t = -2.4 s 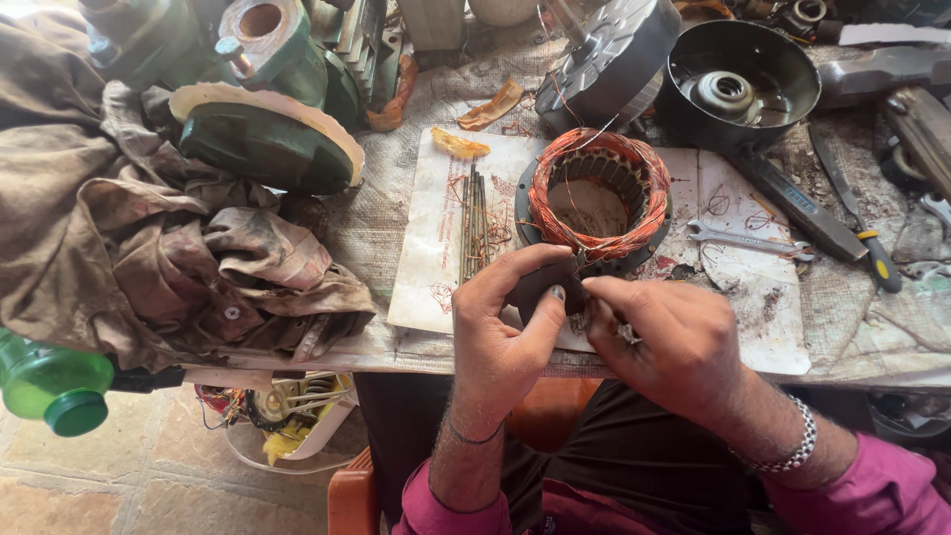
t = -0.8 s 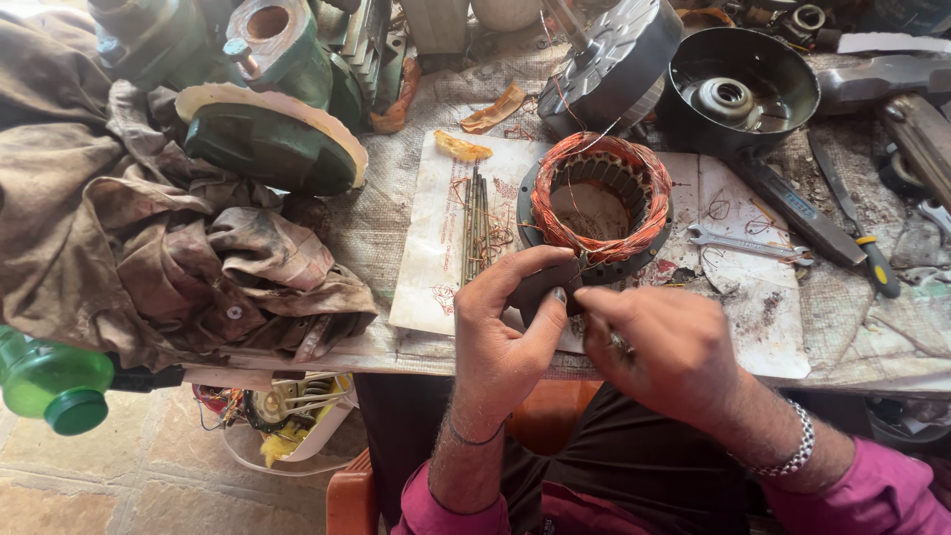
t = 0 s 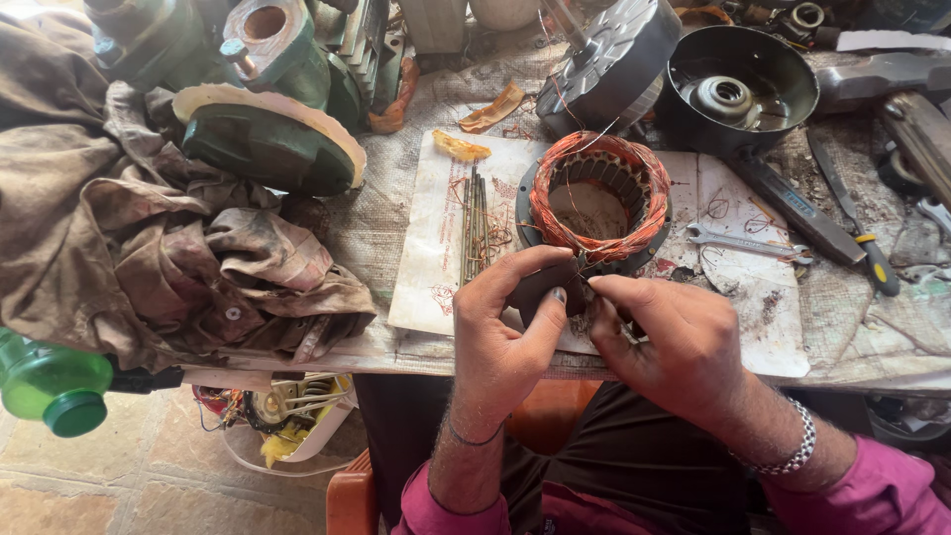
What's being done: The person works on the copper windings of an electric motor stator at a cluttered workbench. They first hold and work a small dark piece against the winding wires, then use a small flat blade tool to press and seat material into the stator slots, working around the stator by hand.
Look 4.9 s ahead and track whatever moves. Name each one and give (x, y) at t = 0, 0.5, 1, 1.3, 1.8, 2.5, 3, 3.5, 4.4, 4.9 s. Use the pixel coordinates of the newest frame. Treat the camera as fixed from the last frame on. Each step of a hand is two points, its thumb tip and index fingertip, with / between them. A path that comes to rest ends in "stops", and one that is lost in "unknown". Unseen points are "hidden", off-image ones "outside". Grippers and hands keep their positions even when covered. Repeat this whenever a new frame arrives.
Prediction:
small flat blade tool: (605, 305) (600, 310) (588, 317) (601, 311) (597, 314) (604, 308) (598, 311) stops
left hand: (557, 294)/(563, 254) (557, 294)/(563, 253) (554, 295)/(562, 253) (556, 295)/(560, 252) (552, 296)/(563, 253) (554, 298)/(545, 240) (564, 298)/(560, 271) (557, 296)/(557, 279) (554, 295)/(559, 288) (561, 292)/(557, 288)
right hand: (600, 303)/(600, 280) (595, 309)/(595, 286) (585, 318)/(581, 297) (596, 309)/(593, 283) (593, 321)/(590, 293) (599, 308)/(600, 286) (593, 309)/(592, 282) stops

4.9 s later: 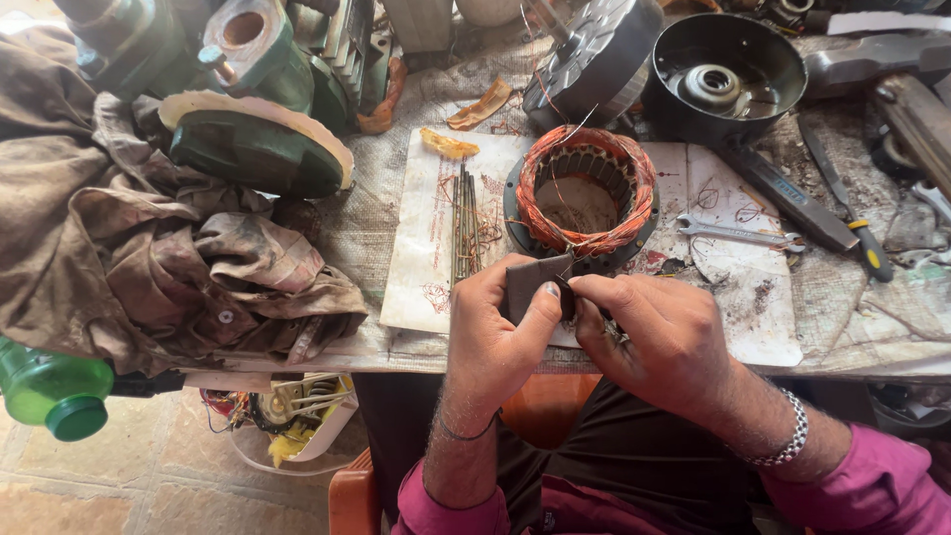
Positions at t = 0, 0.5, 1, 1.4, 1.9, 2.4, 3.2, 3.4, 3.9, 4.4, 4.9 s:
small flat blade tool: (588, 306) (593, 313) (601, 313) (598, 314) (606, 303) (605, 308) (610, 296) (609, 295) (605, 306) (595, 311) (601, 305)
left hand: (553, 287)/(551, 283) (554, 290)/(553, 290) (566, 295)/(562, 298) (564, 296)/(562, 299) (563, 297)/(561, 299) (565, 294)/(560, 298) (563, 295)/(561, 298) (561, 294)/(557, 300) (563, 292)/(559, 298) (565, 293)/(564, 293) (565, 291)/(565, 291)
right hand: (586, 305)/(583, 281) (588, 311)/(588, 289) (601, 306)/(598, 288) (600, 310)/(598, 295) (608, 297)/(605, 277) (606, 304)/(600, 285) (613, 290)/(609, 270) (610, 290)/(608, 270) (604, 307)/(597, 285) (596, 308)/(592, 291) (601, 302)/(596, 283)

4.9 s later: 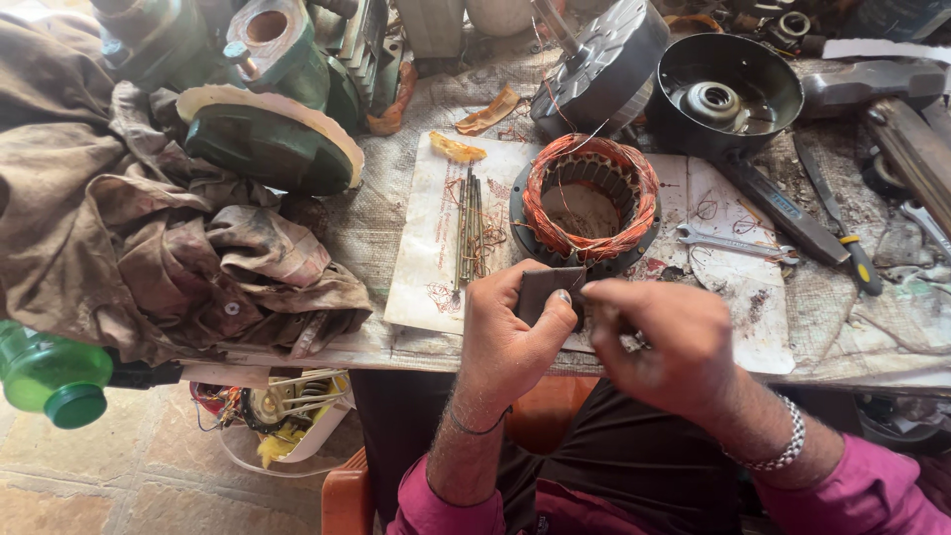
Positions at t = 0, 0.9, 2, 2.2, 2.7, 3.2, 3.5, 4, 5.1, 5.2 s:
right hand: (600, 308)/(596, 288) (600, 313)/(592, 298) (609, 299)/(607, 285) (610, 296)/(612, 276) (610, 300)/(609, 280) (606, 299)/(606, 282) (596, 316)/(593, 300) (595, 314)/(592, 297) (605, 305)/(602, 285) (599, 312)/(596, 292)

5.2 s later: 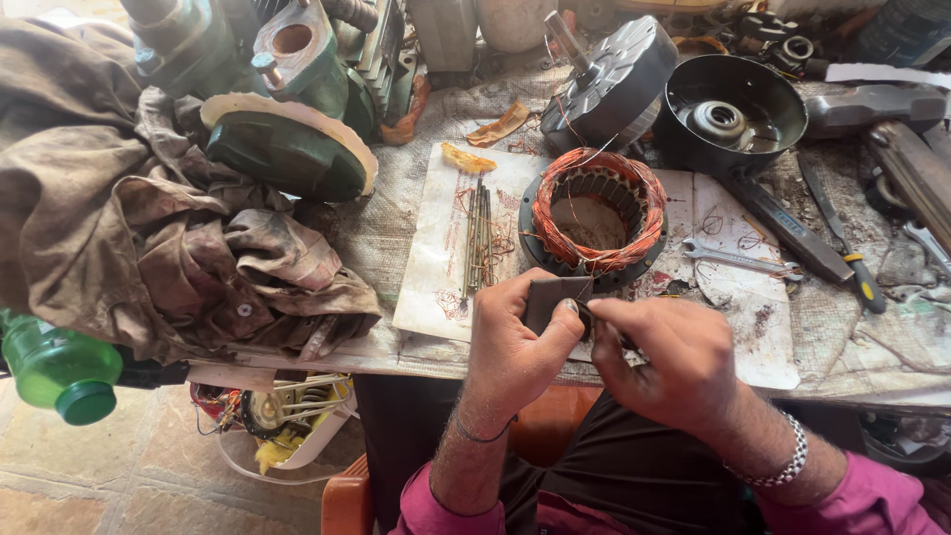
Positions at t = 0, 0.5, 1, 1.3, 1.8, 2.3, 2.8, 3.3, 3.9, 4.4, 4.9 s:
right hand: (604, 323)/(601, 304) (602, 320)/(601, 301) (609, 313)/(609, 293) (615, 309)/(614, 289) (613, 312)/(612, 293) (602, 327)/(600, 310) (600, 326)/(599, 307) (602, 322)/(603, 304) (611, 311)/(613, 291) stops

